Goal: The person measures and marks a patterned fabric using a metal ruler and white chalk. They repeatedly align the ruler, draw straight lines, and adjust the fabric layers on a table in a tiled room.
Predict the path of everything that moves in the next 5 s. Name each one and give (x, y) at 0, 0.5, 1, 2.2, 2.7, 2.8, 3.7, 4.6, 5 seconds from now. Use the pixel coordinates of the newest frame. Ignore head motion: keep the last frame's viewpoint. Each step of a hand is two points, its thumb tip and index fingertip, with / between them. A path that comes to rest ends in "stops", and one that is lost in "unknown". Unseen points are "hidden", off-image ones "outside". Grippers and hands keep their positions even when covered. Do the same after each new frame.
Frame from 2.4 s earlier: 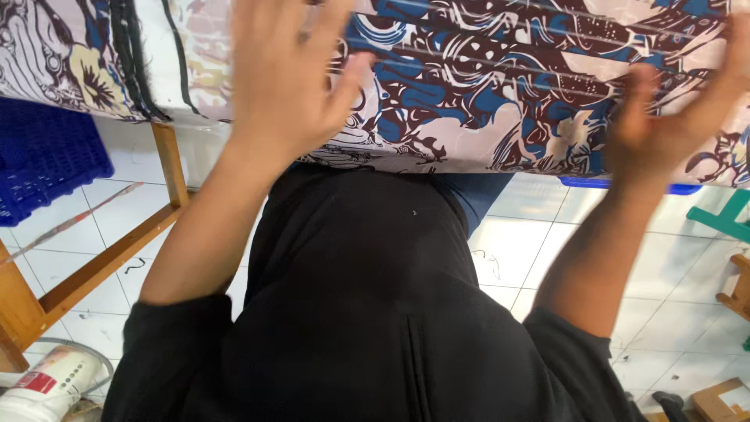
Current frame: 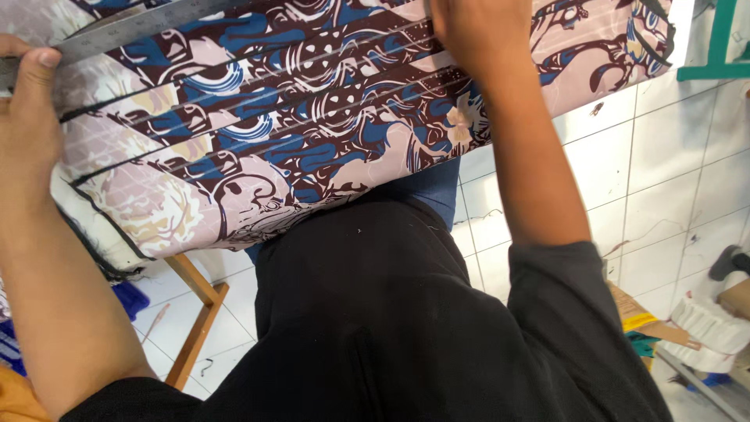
long metal ruler: (152, 20) (270, 26) (321, 36) (323, 36) (326, 37) (323, 36) (301, 39) (294, 39) (290, 40)
white tailor's chalk: hidden hidden hidden (506, 3) (500, 7) (497, 4) outside outside outside
left hand: (47, 75)/(41, 82) (74, 91)/(72, 89) (162, 127)/(111, 81) (215, 155)/(134, 120) (222, 151)/(142, 109) (224, 147)/(143, 106) (218, 151)/(130, 114) (210, 149)/(133, 119) (210, 148)/(131, 121)

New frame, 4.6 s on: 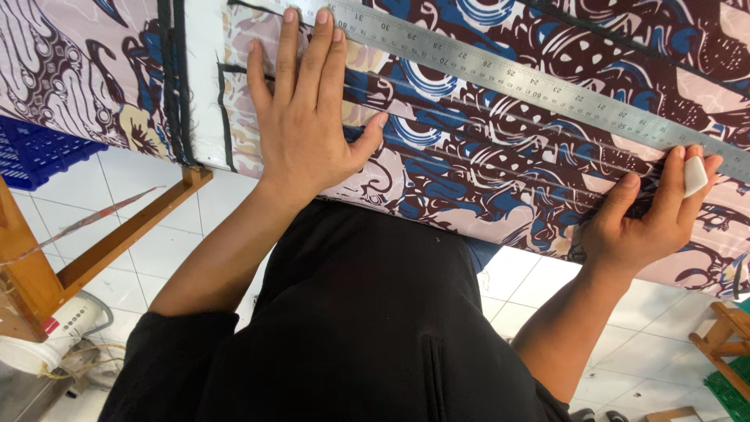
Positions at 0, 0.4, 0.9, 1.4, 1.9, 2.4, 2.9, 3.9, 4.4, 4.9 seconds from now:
long metal ruler: (539, 89) (536, 86) (527, 81) (567, 94) (565, 95) (573, 94) (570, 93) (530, 70) (516, 72) (530, 73)
white tailor's chalk: (695, 176) (695, 173) (699, 172) (711, 184) (701, 182) (706, 176) (706, 174) (708, 158) (678, 171) (520, 56)
left hand: (377, 114)/(336, 37) (376, 113)/(331, 34) (378, 113)/(334, 32) (389, 114)/(380, 32) (392, 111)/(380, 27) (391, 117)/(376, 35) (388, 116)/(371, 35) (444, 125)/(435, 43) (442, 123)/(432, 43) (447, 124)/(417, 40)
right hand: (636, 178)/(675, 151) (636, 177)/(674, 147) (640, 172)/(679, 144) (653, 183)/(700, 157) (651, 181)/(696, 158) (653, 178)/(699, 155) (653, 177)/(702, 152) (645, 168)/(682, 140) (659, 153)/(650, 193) (513, 57)/(520, 46)

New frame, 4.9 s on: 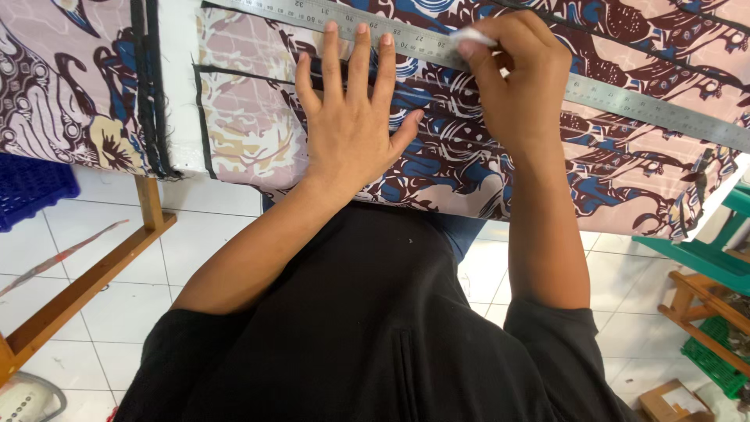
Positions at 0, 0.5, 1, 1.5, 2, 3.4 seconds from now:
long metal ruler: (480, 57) (484, 58) (455, 49) (461, 50) (504, 70) (498, 68)
white tailor's chalk: (473, 39) (458, 31) (393, 11) outside hidden (609, 96)
left hand: (416, 111)/(383, 37) (411, 110)/(376, 38) (410, 103)/(372, 29) (390, 103)/(358, 38) (404, 107)/(372, 25) (424, 112)/(423, 47)
right hand: (467, 41)/(472, 30) (469, 35)/(467, 28) (405, 16)/(398, 6) outside outside (612, 102)/(620, 94)

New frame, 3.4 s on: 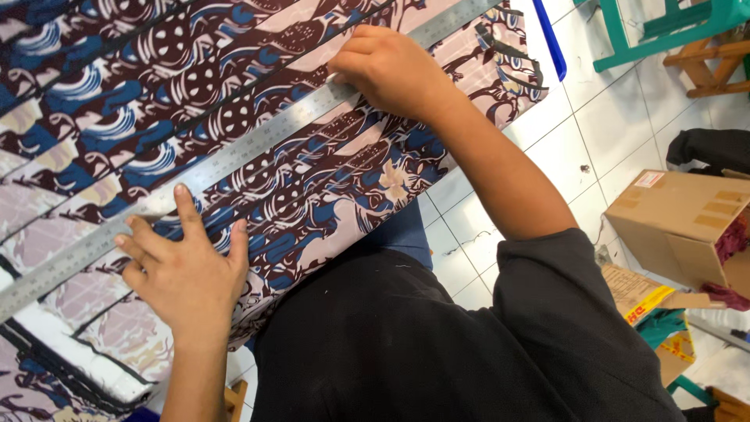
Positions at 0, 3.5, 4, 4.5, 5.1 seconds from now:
long metal ruler: (252, 144) hidden hidden (261, 76) (233, 114)
white tailor's chalk: (334, 79) (279, 81) (275, 92) (336, 109) (366, 86)
right hand: (343, 79)/(337, 70) (276, 91)/(279, 71) (273, 103)/(275, 77) (351, 125)/(343, 99) (367, 89)/(370, 81)

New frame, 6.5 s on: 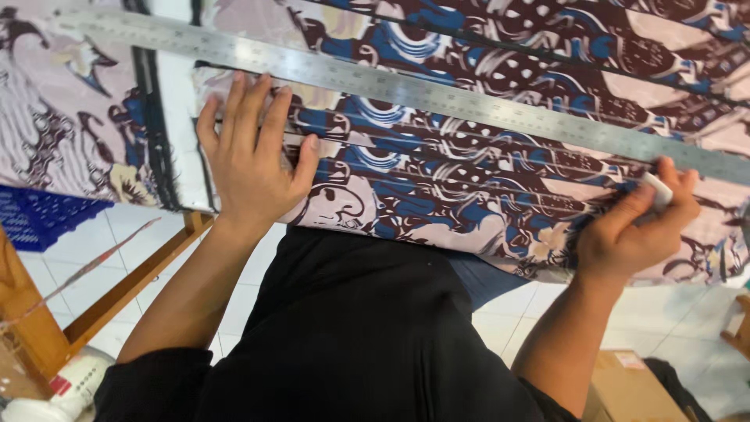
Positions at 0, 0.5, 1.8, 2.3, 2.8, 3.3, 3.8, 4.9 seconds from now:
long metal ruler: (451, 101) (463, 108) (468, 102) (526, 118) (528, 117) (527, 111) (531, 111) (533, 95)
white tailor's chalk: (657, 190) (672, 197) (696, 200) (693, 201) (686, 193) (689, 190) (700, 194) (706, 179)
left hand: (310, 134)/(285, 94) (304, 136)/(270, 87) (315, 139)/(271, 78) (319, 145)/(278, 84) (319, 149)/(280, 92) (319, 144)/(276, 92) (319, 145)/(282, 86) (465, 176)/(454, 96)
right hand: (652, 185)/(668, 170) (669, 192)/(678, 183) (690, 198)/(705, 179) (693, 197)/(706, 183) (685, 190)/(699, 178) (689, 188)/(707, 169) (701, 191)/(711, 175) (709, 175)/(725, 159)

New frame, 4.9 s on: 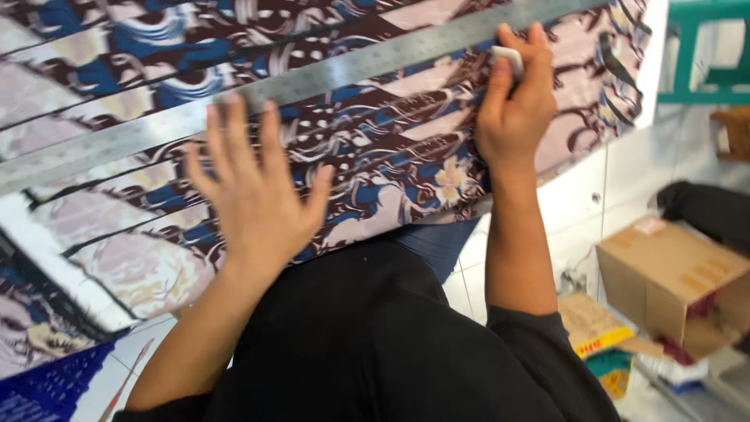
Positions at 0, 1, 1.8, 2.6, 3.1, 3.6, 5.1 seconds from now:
long metal ruler: (322, 77) (311, 91) (337, 87) (334, 88) (328, 86) (321, 87) (262, 112)
white tailor's chalk: (507, 61) (392, 72) (453, 78) (455, 77) (457, 73) (458, 70) (440, 74)
left hand: (321, 171)/(263, 114) (333, 167)/(278, 106) (338, 167)/(286, 110) (337, 171)/(283, 113) (338, 169)/(284, 110) (337, 167)/(281, 109) (259, 199)/(184, 156)
right hand: (505, 57)/(509, 37) (398, 69)/(395, 59) (447, 77)/(465, 43) (449, 79)/(463, 52) (450, 74)/(463, 54) (451, 69)/(462, 49) (433, 74)/(445, 60)

